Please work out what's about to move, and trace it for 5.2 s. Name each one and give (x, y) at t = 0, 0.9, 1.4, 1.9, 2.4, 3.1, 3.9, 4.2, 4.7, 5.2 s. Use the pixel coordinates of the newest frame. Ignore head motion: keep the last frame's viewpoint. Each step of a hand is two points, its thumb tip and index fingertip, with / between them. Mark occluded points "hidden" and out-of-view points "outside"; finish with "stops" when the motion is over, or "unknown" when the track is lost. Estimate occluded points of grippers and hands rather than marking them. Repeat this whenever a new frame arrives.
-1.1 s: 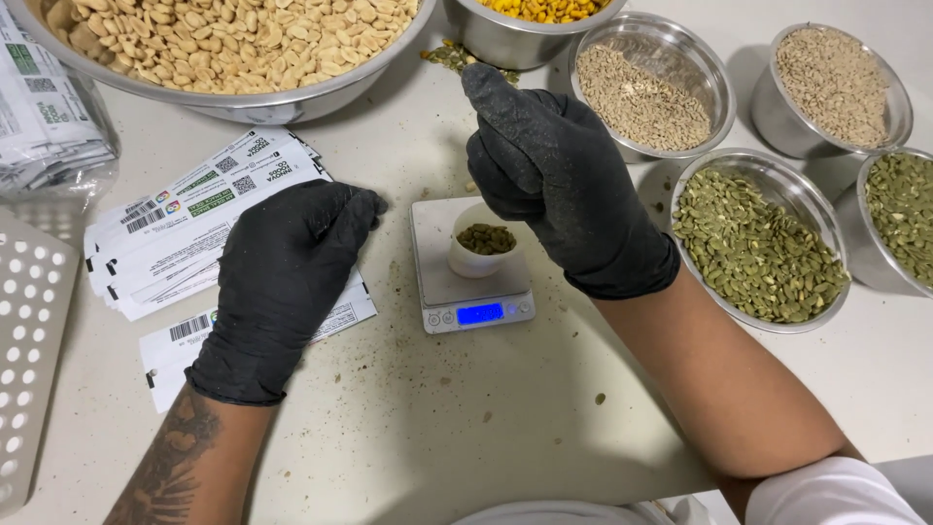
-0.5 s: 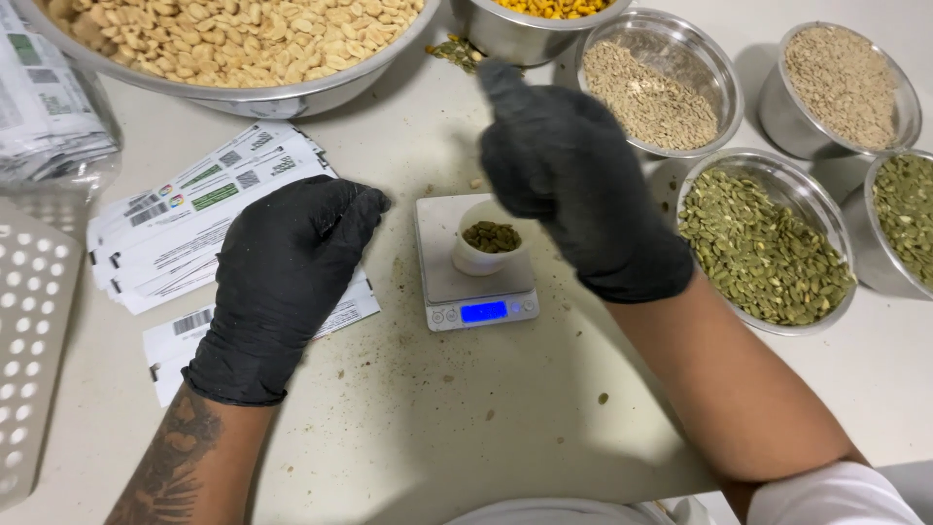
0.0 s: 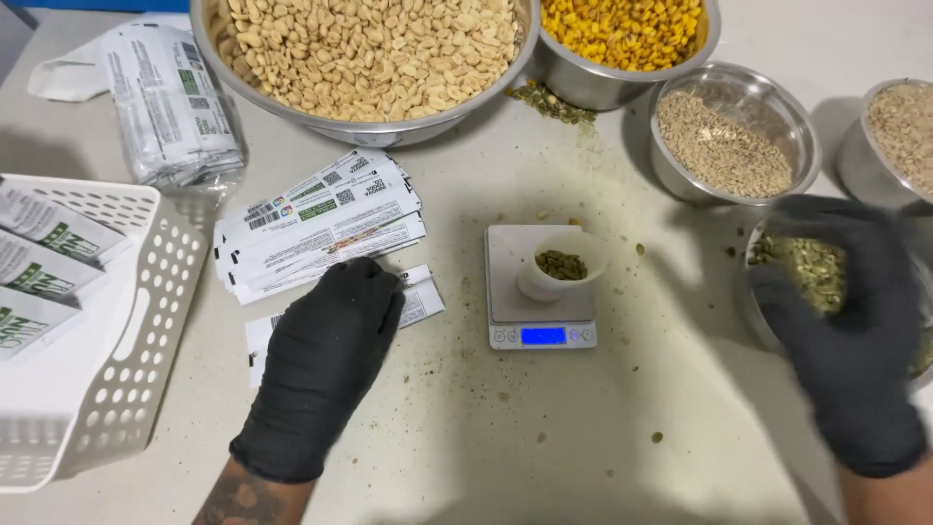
green and white snack pouch: (344, 324) (514, 299) outside outside stops
green and white snack pouch: hidden hidden hidden hidden (332, 214) (581, 97) (584, 117) (589, 162) (536, 82) (607, 152)
left hand: (396, 297)/(399, 284) (487, 289)/(488, 281) outside outside (374, 216)/(372, 197) (607, 98)/(618, 79) (642, 95)/(642, 55) (606, 142)/(655, 86) (601, 59)/(590, 26) (589, 113)/(634, 83)
right hand: (743, 274)/(768, 234) (613, 277)/(525, 221) (568, 292)/(583, 198) (597, 293)/(611, 199) (596, 290)/(612, 200) (610, 135)/(659, 62) (632, 124)/(695, 77) (667, 107)/(699, 106) (791, 53)/(791, 80) (733, 81)/(723, 97)

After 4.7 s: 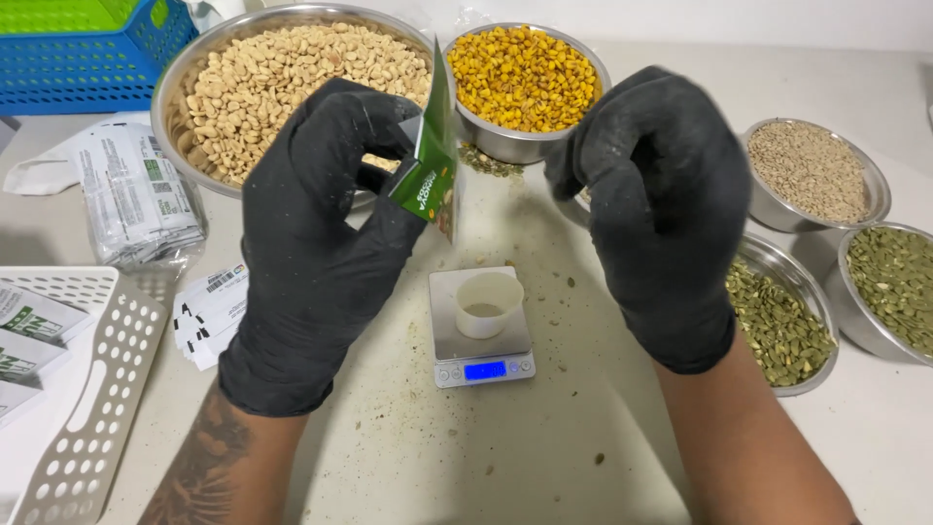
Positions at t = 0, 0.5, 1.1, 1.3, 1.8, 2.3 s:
green and white snack pouch: (433, 160) (496, 212) (453, 202) (431, 239) (395, 283) (316, 367)
left hand: (439, 157)/(422, 136) (438, 195)/(458, 174) (417, 126)/(413, 116) (432, 175)/(414, 130) (373, 339)/(340, 246) (321, 293)/(305, 271)
right hand: (578, 141)/(575, 162) (524, 169)/(528, 178) (518, 187)/(551, 114) (473, 183)/(491, 176) (463, 220)/(470, 233) (611, 128)/(593, 146)

